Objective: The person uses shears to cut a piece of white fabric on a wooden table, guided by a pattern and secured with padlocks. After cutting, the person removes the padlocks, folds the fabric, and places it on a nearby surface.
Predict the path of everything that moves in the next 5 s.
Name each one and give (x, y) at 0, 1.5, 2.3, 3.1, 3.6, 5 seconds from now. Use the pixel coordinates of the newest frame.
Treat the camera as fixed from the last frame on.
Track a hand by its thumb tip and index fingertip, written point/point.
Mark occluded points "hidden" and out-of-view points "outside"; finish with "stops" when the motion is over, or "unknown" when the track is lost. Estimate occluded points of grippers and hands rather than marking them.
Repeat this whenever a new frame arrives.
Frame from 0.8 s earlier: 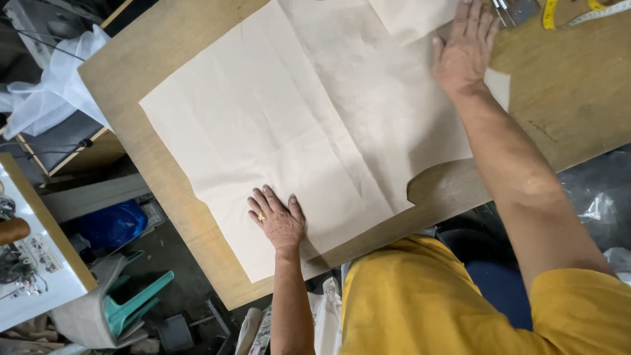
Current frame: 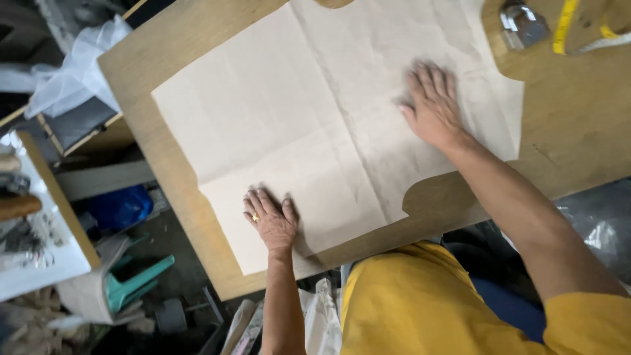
large beige paper pattern: (333, 128) (206, 123) stops
left hand: (288, 199)/(259, 189) (276, 225)/(249, 219) (227, 270)/(211, 257) (223, 282)/(210, 266) (192, 273)/(189, 257) (178, 243)/(175, 239)
right hand: (401, 109)/(410, 72) (376, 161)/(385, 131) (335, 219)/(350, 193) (321, 228)/(338, 206) (249, 252)/(272, 235) (249, 253)/(275, 242)

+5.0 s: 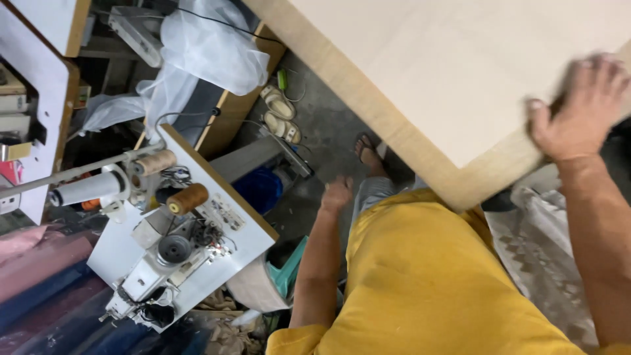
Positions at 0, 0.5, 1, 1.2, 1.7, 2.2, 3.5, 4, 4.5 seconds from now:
left hand: (352, 184)/(345, 182) (281, 183)/(283, 182) (288, 164)/(288, 170) (270, 133)/(272, 132) outside/(216, 3) outside outside outside outside
right hand: (533, 103)/(580, 64) (530, 124)/(531, 131) (502, 111)/(539, 109) (501, 104)/(554, 101) (511, 116)/(545, 127) (357, 103)/(364, 115) (353, 91)/(353, 93) (354, 95)/(352, 94) outside

